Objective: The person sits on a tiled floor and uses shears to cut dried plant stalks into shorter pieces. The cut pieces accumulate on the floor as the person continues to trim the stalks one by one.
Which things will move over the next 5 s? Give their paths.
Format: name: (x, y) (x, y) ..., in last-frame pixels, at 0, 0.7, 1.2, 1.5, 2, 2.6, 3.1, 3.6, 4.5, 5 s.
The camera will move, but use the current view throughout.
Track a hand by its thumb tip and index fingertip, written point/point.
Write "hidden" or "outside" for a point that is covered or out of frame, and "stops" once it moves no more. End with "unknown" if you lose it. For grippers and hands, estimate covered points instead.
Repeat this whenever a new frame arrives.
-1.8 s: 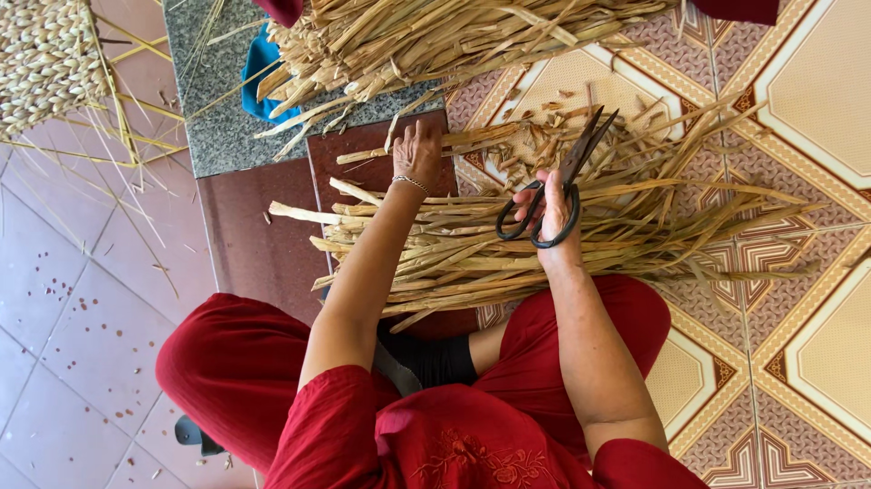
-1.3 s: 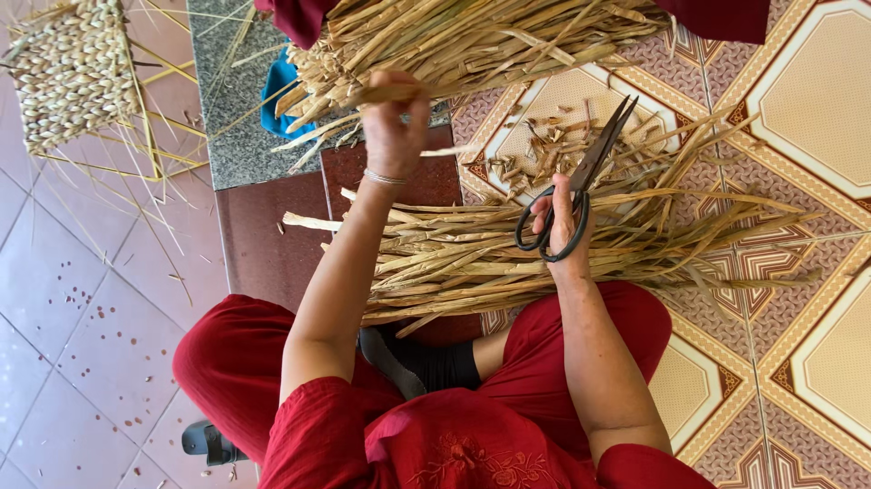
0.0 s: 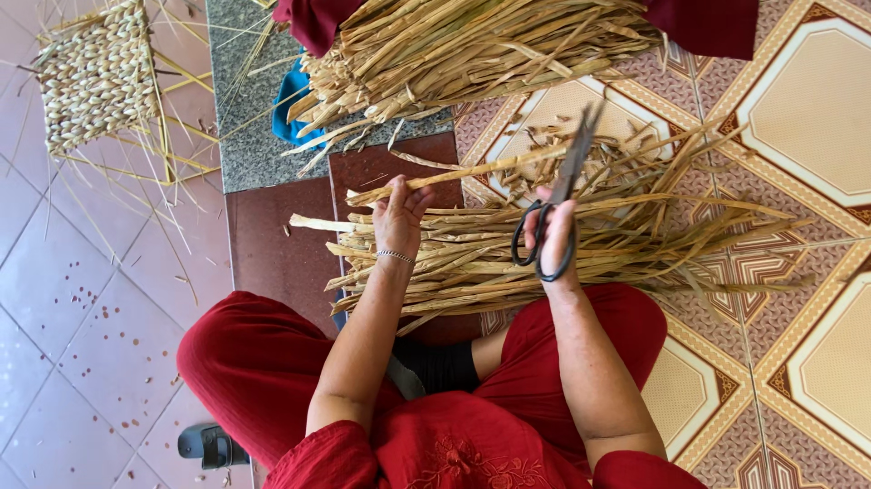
black-handled metal shears: (562, 194) (571, 190) (566, 189) (568, 186) (568, 192) (580, 188) (594, 193) (461, 243) (492, 249) (489, 242)
single dried stalk: (456, 174) (467, 189) (479, 183) (479, 183) (479, 183) hidden hidden hidden hidden hidden
small bunch of dried stalks: hidden hidden hidden (482, 8) (501, 15) (515, 115) (411, 173) (423, 218) (457, 264) (456, 266)
left hand: (397, 181)/(402, 179) (445, 190)/(445, 177) (419, 103)/(420, 70) (405, 44)/outside (433, 86)/(436, 54) (428, 221)/(433, 209) (287, 283)/(287, 254) (342, 335)/(336, 306) (466, 230)/(470, 219) (481, 232)/(484, 209)
right hand: (574, 206)/(539, 192) (588, 197)/(547, 186) (582, 192)/(543, 185) (582, 190)/(546, 182) (579, 192)/(546, 185) (585, 193)/(549, 189) (601, 194)/(566, 189) (445, 258)/(443, 246) (471, 263)/(484, 232) (471, 258)/(492, 241)

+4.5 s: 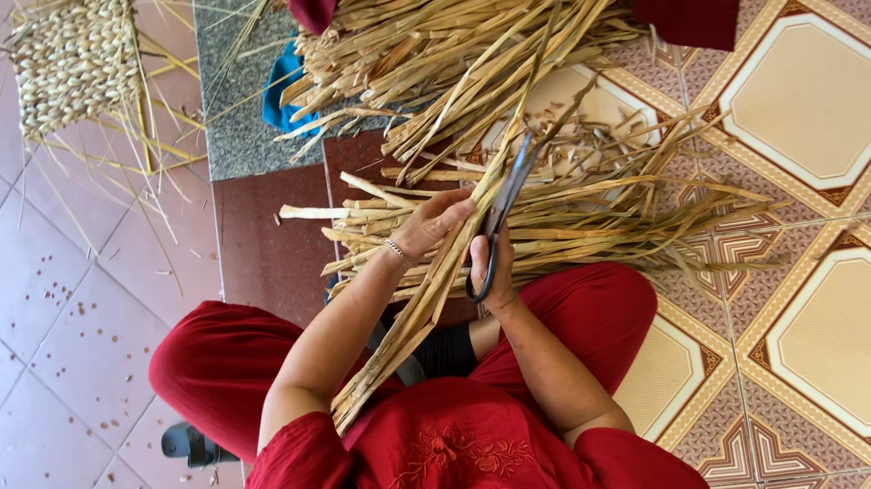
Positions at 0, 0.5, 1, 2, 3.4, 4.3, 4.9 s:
black-handled metal shears: (495, 221) (492, 215) (522, 210) (522, 204) (501, 200) (526, 209) (504, 209)
small bunch of dried stalks: (460, 238) (458, 241) (468, 220) (468, 150) (424, 149) (402, 153) (394, 155)
left hand: (469, 204)/(471, 195) (483, 207)/(485, 185) (493, 201)/(494, 185) (487, 158)/(475, 135) (447, 153)/(441, 157) (424, 141)/(426, 145) (414, 140)/(417, 145)
right hand: (475, 235)/(487, 206) (474, 231)/(494, 215) (503, 225)/(516, 198) (512, 220)/(512, 205) (503, 223)/(485, 208) (535, 225)/(500, 210) (539, 208)/(476, 210)

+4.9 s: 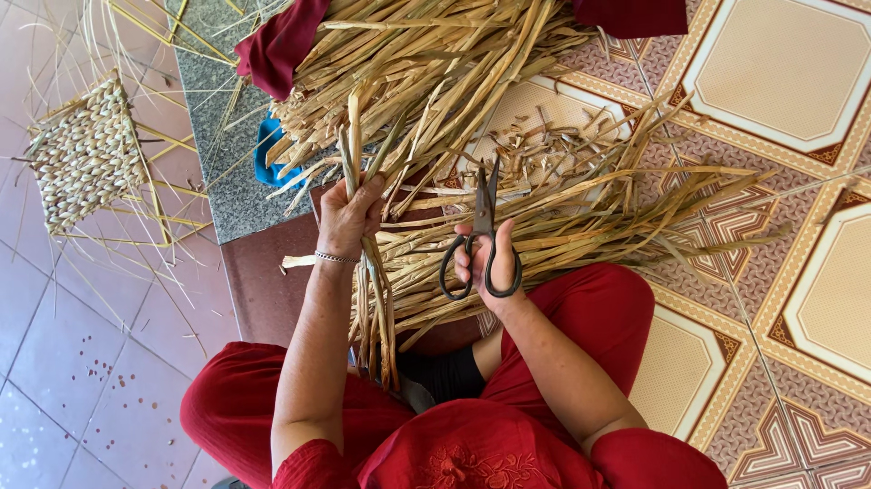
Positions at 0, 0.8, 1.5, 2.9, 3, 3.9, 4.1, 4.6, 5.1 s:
black-handled metal shears: (483, 227) (504, 182) (515, 182) (480, 175) (477, 171) (545, 159) (552, 155) (466, 209) (509, 197)
small bunch of dried stalks: (359, 197) (346, 199) (347, 205) (329, 228) (327, 230) (221, 209) (114, 197) (344, 218) (460, 248)
left hand: (377, 179)/(382, 183) (363, 189)/(371, 188) (363, 201)/(370, 205) (337, 210)/(362, 211) (338, 218)/(362, 220) (260, 188)/(236, 148) (11, 131)/(65, 123) (242, 230)/(267, 220) (406, 286)/(426, 288)
right hand: (515, 221)/(457, 232) (529, 178)/(483, 186) (548, 169)/(491, 183) (504, 163)/(462, 179) (502, 158)/(460, 174) (567, 154)/(519, 162) (574, 147)/(526, 152) (450, 225)/(441, 208) (470, 208)/(468, 180)

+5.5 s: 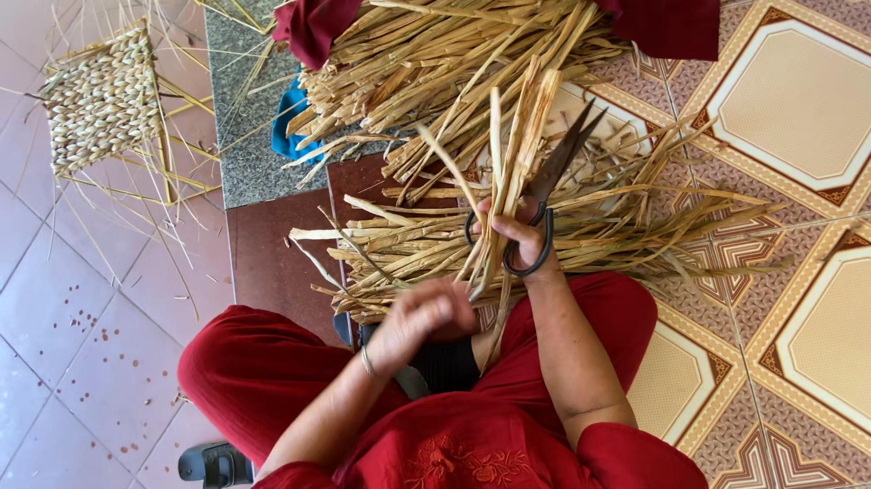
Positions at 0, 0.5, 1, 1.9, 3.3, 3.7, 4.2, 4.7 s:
black-handled metal shears: (538, 194) (480, 214) (465, 219) (468, 234) stops
small bunch of dried stalks: (497, 231) (444, 238) (391, 249) (412, 263) stops
left hand: (444, 307)/(463, 291) (458, 197)/(457, 190) (415, 215)/(416, 211) (434, 225)/(431, 230) (422, 217)/(426, 219) (429, 223)/(436, 226) (436, 226)/(441, 229) (426, 217)/(432, 216)
right hand: (496, 219)/(491, 199) (452, 247)/(453, 218) (478, 234)/(454, 212) (466, 246)/(457, 236) (472, 243)/(459, 225) (478, 241)/(464, 222) (477, 244)/(465, 234) (484, 244)/(456, 223)

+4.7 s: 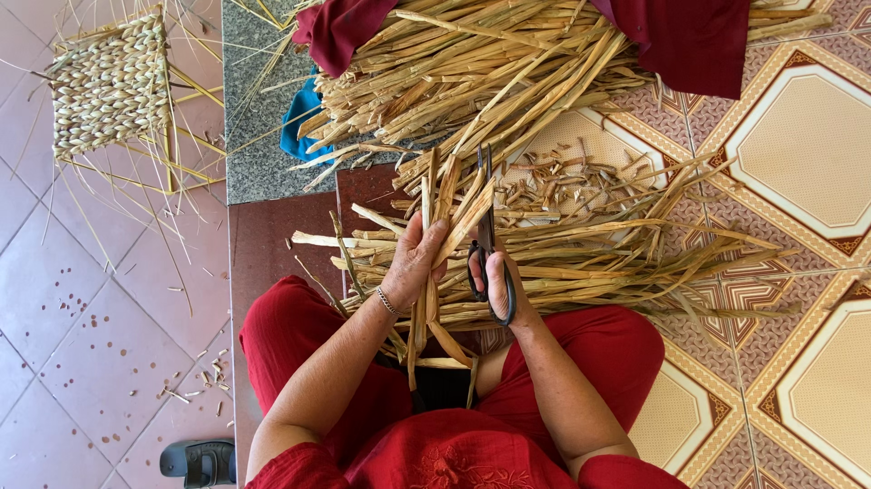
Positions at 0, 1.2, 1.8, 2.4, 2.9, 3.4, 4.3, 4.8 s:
black-handled metal shears: (487, 238) (476, 244) (480, 245) (484, 240) (502, 234) (477, 246) (493, 234) (467, 247)
left hand: (442, 221)/(447, 220) (436, 218)/(444, 217) (439, 220)/(444, 228) (442, 223)/(442, 218) (426, 209)/(446, 211) (423, 214)/(441, 209) (435, 219)/(449, 212) (440, 219)/(436, 196)
right hand: (499, 254)/(470, 229) (483, 262)/(466, 235) (481, 259)/(474, 239) (481, 255)/(472, 242) (500, 253)/(483, 239) (482, 265)/(464, 242) (487, 258)/(479, 233) (456, 269)/(473, 235)

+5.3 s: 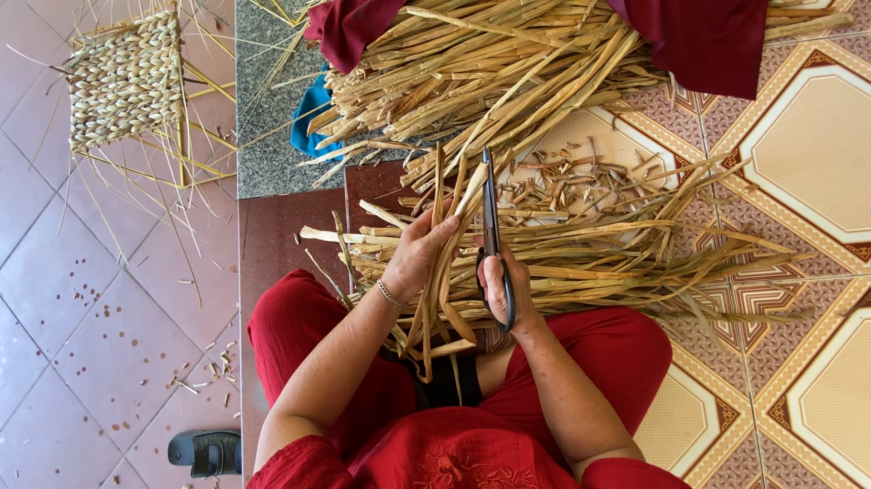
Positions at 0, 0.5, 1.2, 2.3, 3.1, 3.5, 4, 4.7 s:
black-handled metal shears: (491, 240) (487, 241) (492, 239) (705, 244) (557, 234) (565, 242) (556, 231) (560, 226)
small bunch of dried stalks: (437, 265) (434, 264) (436, 262) (473, 169) (484, 233) stops
left hand: (452, 219)/(453, 205) (454, 225)/(457, 221) (460, 228)/(460, 221) (277, 149)/(300, 83) (388, 247)/(398, 254) (442, 238)/(440, 229) (489, 248)/(493, 238) (425, 202)/(423, 183)
right hand: (492, 257)/(476, 238) (484, 261)/(480, 233) (491, 251)/(480, 244) (730, 253)/(688, 225) (577, 223)/(537, 224) (589, 230)/(552, 230) (568, 220)/(536, 223) (560, 222)/(537, 224)

